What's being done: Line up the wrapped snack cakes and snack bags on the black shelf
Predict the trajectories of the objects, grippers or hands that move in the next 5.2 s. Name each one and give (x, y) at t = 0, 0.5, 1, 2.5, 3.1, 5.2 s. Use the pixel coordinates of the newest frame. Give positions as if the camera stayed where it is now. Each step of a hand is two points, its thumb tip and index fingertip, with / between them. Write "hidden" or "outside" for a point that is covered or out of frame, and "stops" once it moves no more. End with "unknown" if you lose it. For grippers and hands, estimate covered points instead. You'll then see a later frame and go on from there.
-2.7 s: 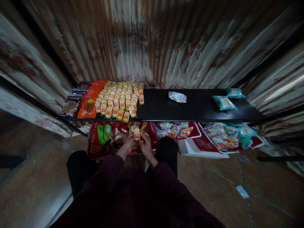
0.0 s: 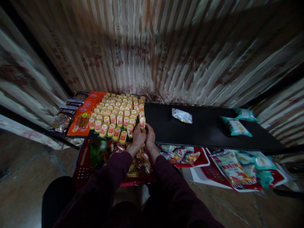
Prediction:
left hand: (143, 130)/(144, 125) (144, 128)/(143, 122) (143, 128)/(142, 122) (144, 130)/(142, 125) (141, 143)/(143, 136) (126, 166)/(126, 164)
right hand: (144, 130)/(144, 124) (145, 129)/(143, 123) (144, 129)/(144, 123) (147, 132)/(145, 126) (145, 142)/(144, 136) (131, 172)/(125, 164)

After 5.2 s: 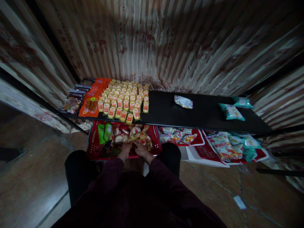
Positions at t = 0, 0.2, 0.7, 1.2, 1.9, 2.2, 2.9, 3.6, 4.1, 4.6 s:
yellow wrapped snack cake: hidden hidden (131, 144) (133, 140) (135, 139) (135, 139) (136, 139) (136, 139) (136, 138) (134, 137)
right hand: (136, 149)/(131, 143) (136, 148)/(131, 142) (137, 146)/(134, 140) (138, 142)/(135, 138) (138, 142)/(137, 135) stops

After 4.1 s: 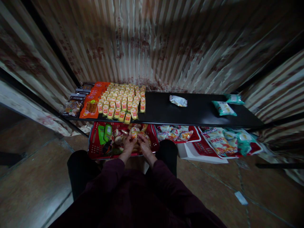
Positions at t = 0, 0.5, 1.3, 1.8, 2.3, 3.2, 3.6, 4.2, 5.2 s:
yellow wrapped snack cake: (134, 136) (133, 136) (133, 138) (132, 138) (133, 137) (135, 137) (135, 137) (138, 136) (144, 123)
right hand: (137, 139)/(137, 134) (137, 138)/(137, 135) (137, 139)/(135, 137) (136, 141)/(134, 136) (136, 141)/(135, 136) (136, 141)/(136, 136) (139, 141)/(137, 136) (141, 140)/(140, 135) (148, 127)/(147, 122)

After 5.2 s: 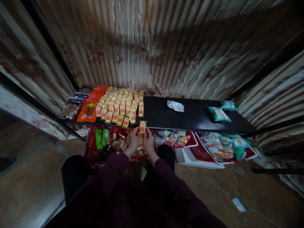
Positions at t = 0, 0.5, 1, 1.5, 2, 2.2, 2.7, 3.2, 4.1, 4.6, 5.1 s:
yellow wrapped snack cake: (143, 127) (143, 120) (143, 115) (142, 115) (142, 115) (142, 114) (142, 113) (142, 112) stops
left hand: (138, 133)/(140, 128) (141, 125)/(142, 119) (141, 121)/(142, 117) (143, 119)/(144, 116) (143, 119)/(144, 116) (143, 117)/(144, 116) (142, 115)/(144, 114) (142, 112)/(144, 114) (141, 110)/(142, 109) stops
right hand: (146, 132)/(145, 127) (146, 123)/(145, 119) (144, 119)/(144, 115) (143, 121)/(144, 114) (144, 119)/(145, 114) (143, 117)/(145, 113) (142, 114)/(144, 110) (142, 113)/(144, 109) (142, 112)/(143, 108) (140, 113)/(141, 109) (140, 113)/(143, 106)

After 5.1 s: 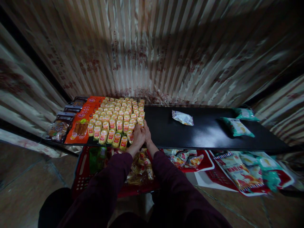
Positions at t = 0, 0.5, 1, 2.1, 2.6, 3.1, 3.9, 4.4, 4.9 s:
left hand: (141, 129)/(141, 124) (141, 129)/(141, 123) (143, 132)/(141, 125) (142, 130)/(141, 122) (143, 129)/(141, 122) (144, 134)/(141, 125) (142, 134)/(143, 127) (143, 133)/(141, 125) (145, 137)/(142, 127)
right hand: (140, 128)/(142, 120) (141, 129)/(144, 121) (141, 131)/(145, 123) (141, 128)/(142, 122) (139, 131)/(138, 126) (142, 131)/(143, 124) stops

